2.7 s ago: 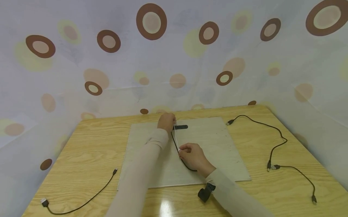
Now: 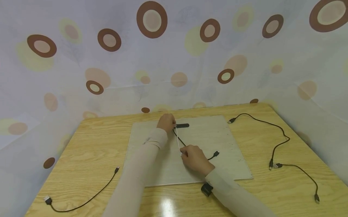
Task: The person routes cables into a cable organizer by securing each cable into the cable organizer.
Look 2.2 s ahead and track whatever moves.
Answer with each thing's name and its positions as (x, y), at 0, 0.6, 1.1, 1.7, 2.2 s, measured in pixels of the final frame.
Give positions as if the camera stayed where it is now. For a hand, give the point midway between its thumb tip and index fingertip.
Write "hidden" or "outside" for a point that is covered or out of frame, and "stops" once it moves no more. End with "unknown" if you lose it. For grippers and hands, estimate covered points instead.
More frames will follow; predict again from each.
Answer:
left hand: (180, 124) (179, 122) (177, 119) (169, 128) (148, 141)
right hand: (185, 153) (184, 150) (182, 150) (175, 155) (167, 160)

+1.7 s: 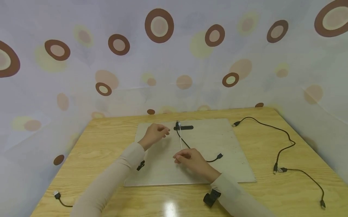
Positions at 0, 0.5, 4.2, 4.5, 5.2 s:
thin black USB cable: (66, 206) (66, 206) (89, 192) (87, 188) (79, 171)
left hand: (173, 129) (153, 141) (67, 169) (64, 161) (59, 143)
right hand: (179, 156) (171, 160) (159, 164) stops

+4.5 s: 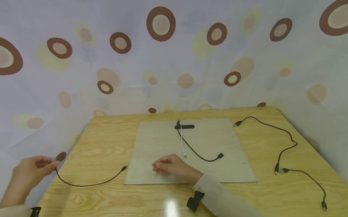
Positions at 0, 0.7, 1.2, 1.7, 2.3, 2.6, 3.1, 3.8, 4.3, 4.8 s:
thin black USB cable: (88, 185) (80, 168) (87, 158) (100, 150) (115, 150) (117, 152) (119, 152) (132, 157) (140, 162) (152, 165)
left hand: (66, 158) (61, 141) (69, 132) (82, 125) (98, 123) (103, 122) (103, 122) (115, 126) (133, 128) (151, 130)
right hand: (159, 163) (160, 163) (160, 163) (161, 161) (157, 156) (155, 164) (156, 174) (169, 175) (175, 177) (182, 178)

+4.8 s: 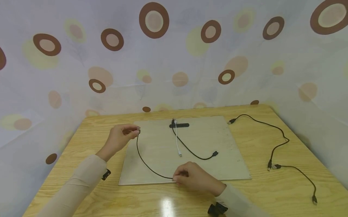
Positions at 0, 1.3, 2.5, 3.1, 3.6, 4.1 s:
thin black USB cable: (147, 165) (172, 156) (188, 148) stops
left hand: (145, 129) (175, 121) (182, 118) stops
right hand: (177, 178) (193, 173) (205, 168) (203, 167) stops

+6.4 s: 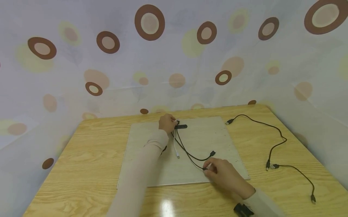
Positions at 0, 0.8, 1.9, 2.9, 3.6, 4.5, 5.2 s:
left hand: (181, 120) (185, 122) (194, 139) (214, 163) (219, 171) stops
right hand: (207, 167) (213, 162) (229, 136) (239, 118) (237, 119) (231, 125) (230, 127)

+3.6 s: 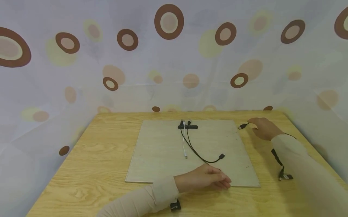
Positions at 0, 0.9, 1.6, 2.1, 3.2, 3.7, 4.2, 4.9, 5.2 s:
long wavy black USB cable: (291, 136) (291, 136) (294, 137) (296, 137) (288, 166) (273, 141) (251, 149) (220, 148) (207, 146)
left hand: (230, 176) (230, 176) (229, 176) (228, 175) (224, 172) stops
right hand: (251, 124) (244, 129) (243, 132) (248, 127) (255, 108) (248, 106) (245, 100) (237, 98) (239, 95)

